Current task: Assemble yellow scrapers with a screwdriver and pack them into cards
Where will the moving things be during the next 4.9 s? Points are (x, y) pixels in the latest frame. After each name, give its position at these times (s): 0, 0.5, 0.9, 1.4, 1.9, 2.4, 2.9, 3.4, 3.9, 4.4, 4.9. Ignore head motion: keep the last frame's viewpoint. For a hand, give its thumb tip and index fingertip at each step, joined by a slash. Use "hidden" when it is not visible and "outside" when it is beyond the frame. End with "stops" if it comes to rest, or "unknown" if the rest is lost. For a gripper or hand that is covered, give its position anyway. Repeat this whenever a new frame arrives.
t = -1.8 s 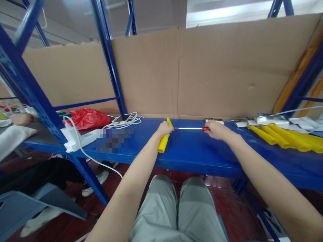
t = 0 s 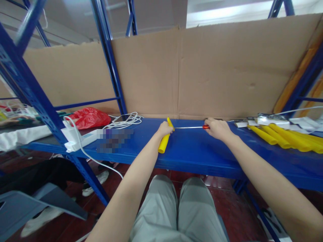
right hand: (206, 127)/(205, 127) (206, 128)/(206, 129) (208, 130)/(206, 127) (203, 130)/(205, 129) (203, 131)/(204, 130) (202, 132)/(204, 130) (202, 132)/(204, 130) (203, 132)/(204, 131) (202, 133)/(203, 132) stops

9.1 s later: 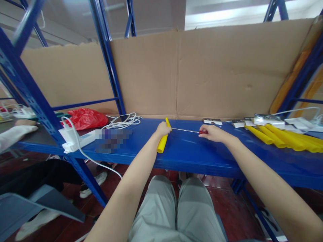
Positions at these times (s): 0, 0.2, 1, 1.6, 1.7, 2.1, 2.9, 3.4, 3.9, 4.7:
yellow plastic scraper: (165, 137) (165, 137) (165, 137) (166, 134) (166, 134) (169, 133) (172, 134) (176, 135) (178, 134) (174, 134)
red-handled screwdriver: (196, 132) (196, 132) (197, 132) (204, 132) (204, 133) (206, 134) (207, 131) stops
left hand: (170, 131)/(170, 132) (169, 131)/(170, 131) (170, 130)/(170, 132) (170, 127)/(167, 120) (172, 127)/(168, 118) (175, 130)/(176, 121) (177, 132)/(180, 124) (179, 135)/(186, 127) (180, 135)/(186, 130) (181, 129)/(179, 121)
right hand: (200, 135)/(200, 134) (200, 135)/(202, 133) (201, 134)/(202, 135) (210, 136)/(209, 135) (211, 136)/(210, 135) (214, 135)/(212, 135) (226, 127)/(223, 125) (222, 128)/(219, 127) (225, 129)/(223, 132) (205, 112)/(207, 114)

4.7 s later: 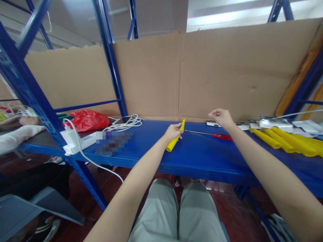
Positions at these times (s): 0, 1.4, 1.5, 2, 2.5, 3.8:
left hand: (183, 132)/(182, 123) (187, 131)/(187, 123) (187, 132)/(187, 123) (187, 130)/(187, 122) (186, 129)/(187, 122) (187, 132)/(189, 124)
right hand: (208, 114)/(210, 116) (187, 124)/(189, 124) (187, 125)/(189, 124) (187, 123)/(189, 123) (187, 121)/(190, 123) (187, 125)/(188, 124)

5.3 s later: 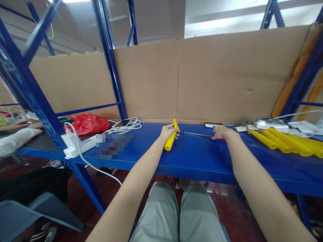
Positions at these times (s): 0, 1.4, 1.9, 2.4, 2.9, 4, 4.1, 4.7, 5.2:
red-handled screwdriver: (208, 136) (207, 130) (206, 130) (207, 130) (206, 130) (202, 131) stops
right hand: (210, 139)/(211, 134) (211, 133)/(212, 134) (211, 133)/(212, 133) (210, 133)/(212, 133) (210, 132)/(210, 133) (206, 134)/(208, 133) stops

